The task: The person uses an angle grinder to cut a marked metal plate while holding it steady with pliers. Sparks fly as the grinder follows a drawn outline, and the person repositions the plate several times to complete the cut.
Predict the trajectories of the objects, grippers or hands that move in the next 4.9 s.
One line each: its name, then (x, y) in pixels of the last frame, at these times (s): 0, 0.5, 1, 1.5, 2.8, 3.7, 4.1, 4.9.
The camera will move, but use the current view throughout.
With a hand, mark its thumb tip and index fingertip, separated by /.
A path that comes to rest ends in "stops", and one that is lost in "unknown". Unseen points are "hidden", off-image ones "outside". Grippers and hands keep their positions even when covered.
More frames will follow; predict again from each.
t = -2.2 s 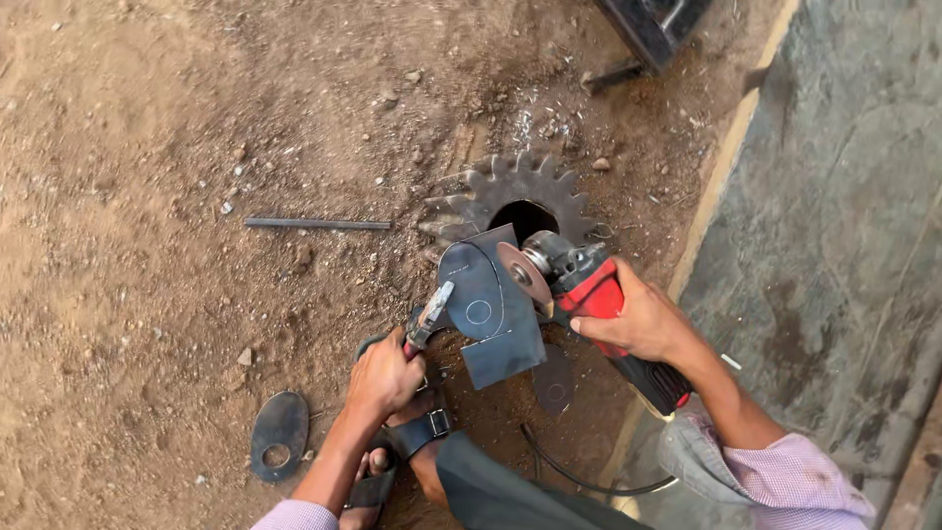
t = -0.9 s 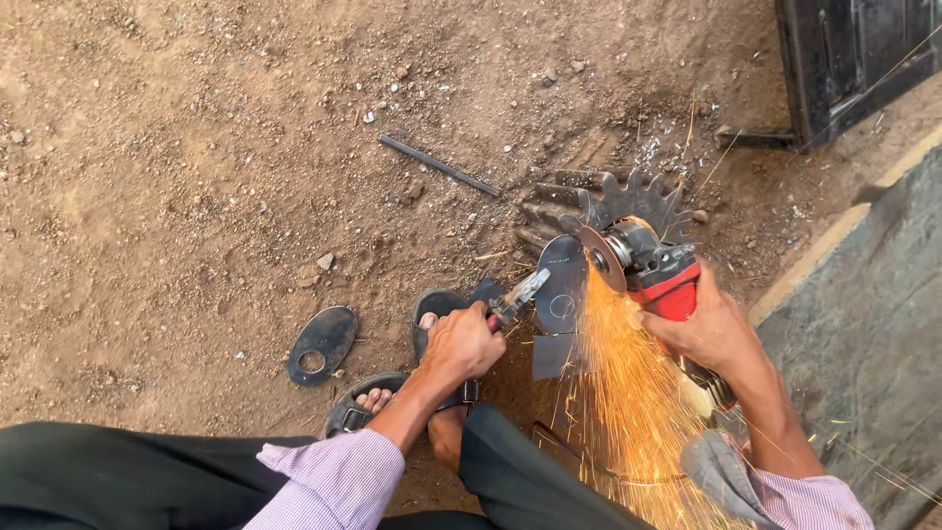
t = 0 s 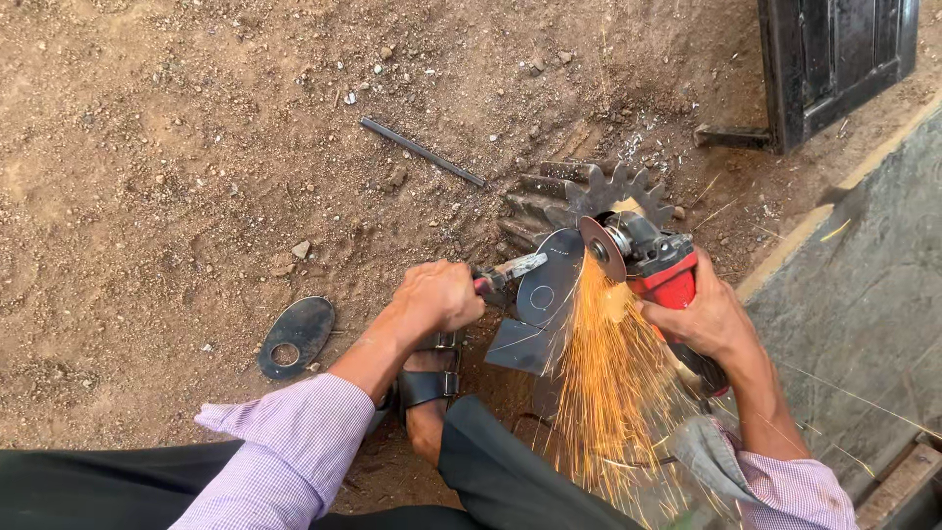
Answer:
red and black angle grinder: (665, 286) (662, 278) (678, 309) (670, 297) (692, 308) (660, 297) (659, 293) (658, 283)
red-handled pliers: (497, 280) (499, 278) (489, 284) (491, 280) (487, 293) (485, 302) (487, 301) (485, 287)
chalk-marked metal plate: (549, 293) (549, 294) (553, 295) (554, 292) (551, 299) (549, 302) (548, 304) (531, 312)
left hand: (470, 298)/(455, 299) (468, 302)/(455, 303) (469, 301)/(458, 291) (471, 296)/(459, 290) (467, 316)/(456, 310) (468, 321)/(457, 316) (466, 319)/(453, 313) (460, 304)/(448, 303)
right hand: (642, 308)/(679, 247) (640, 299)/(672, 250) (659, 327)/(686, 275) (649, 318)/(680, 261) (662, 326)/(694, 283) (637, 321)/(674, 251) (637, 319)/(673, 249) (636, 312)/(670, 251)

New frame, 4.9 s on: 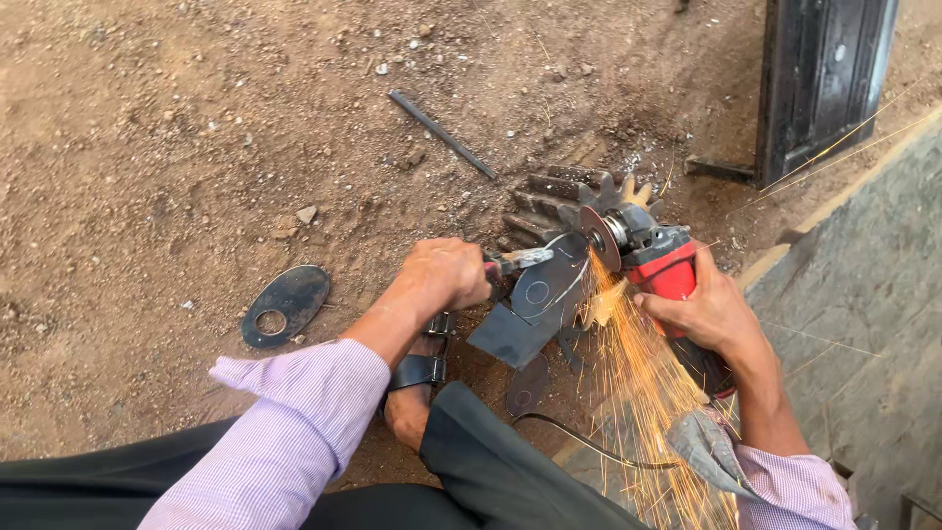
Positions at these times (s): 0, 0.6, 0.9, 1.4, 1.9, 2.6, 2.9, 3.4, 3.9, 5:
red and black angle grinder: (664, 278) (669, 279) (666, 275) (665, 274) (660, 285) (674, 322) (670, 368) (650, 383) (638, 389) (636, 389)
red-handled pliers: (505, 265) (503, 260) (496, 261) (491, 259) (491, 265) (490, 290) (487, 305) (475, 300) (473, 294) (500, 310)
chalk-marked metal plate: (546, 293) (536, 295) (529, 296) (524, 296) (530, 294) (552, 295) (554, 291) (553, 292) (544, 289) (552, 263)
left hand: (480, 278)/(465, 277) (482, 269)/(462, 271) (477, 271)/(460, 268) (478, 262)/(457, 263) (471, 274)/(451, 277) (479, 314)/(461, 305) (488, 330)/(467, 326) (468, 323)/(444, 310) (466, 318)/(442, 308) (505, 333)/(475, 305)
right hand: (644, 302)/(675, 252) (653, 303)/(678, 243) (649, 304)/(672, 240) (650, 305)/(673, 238) (635, 309)/(665, 262) (649, 333)/(676, 298) (649, 375)/(674, 344) (632, 387)/(653, 361) (622, 394)/(643, 370) (626, 388)/(642, 364)

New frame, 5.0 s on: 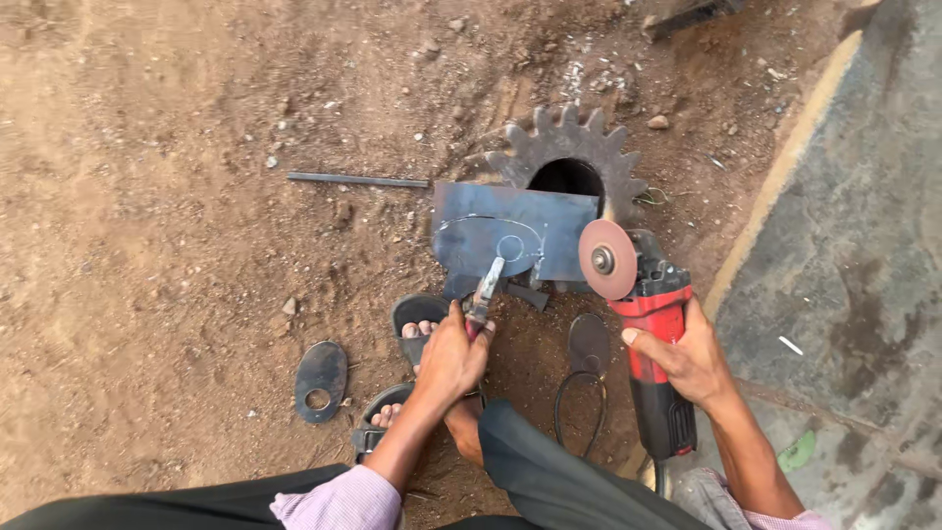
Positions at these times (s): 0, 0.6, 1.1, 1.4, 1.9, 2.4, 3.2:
red and black angle grinder: (649, 327) (641, 338) (625, 332) (620, 322) (608, 318) stops
red-handled pliers: (480, 305) (468, 320) (474, 318) stops
left hand: (489, 327)/(457, 310) (467, 342)/(452, 345) (473, 343)/(461, 344) stops
right hand: (630, 333)/(651, 293) (621, 352)/(642, 307) (602, 343)/(622, 303) (596, 334)/(620, 296) (586, 328)/(609, 288) stops

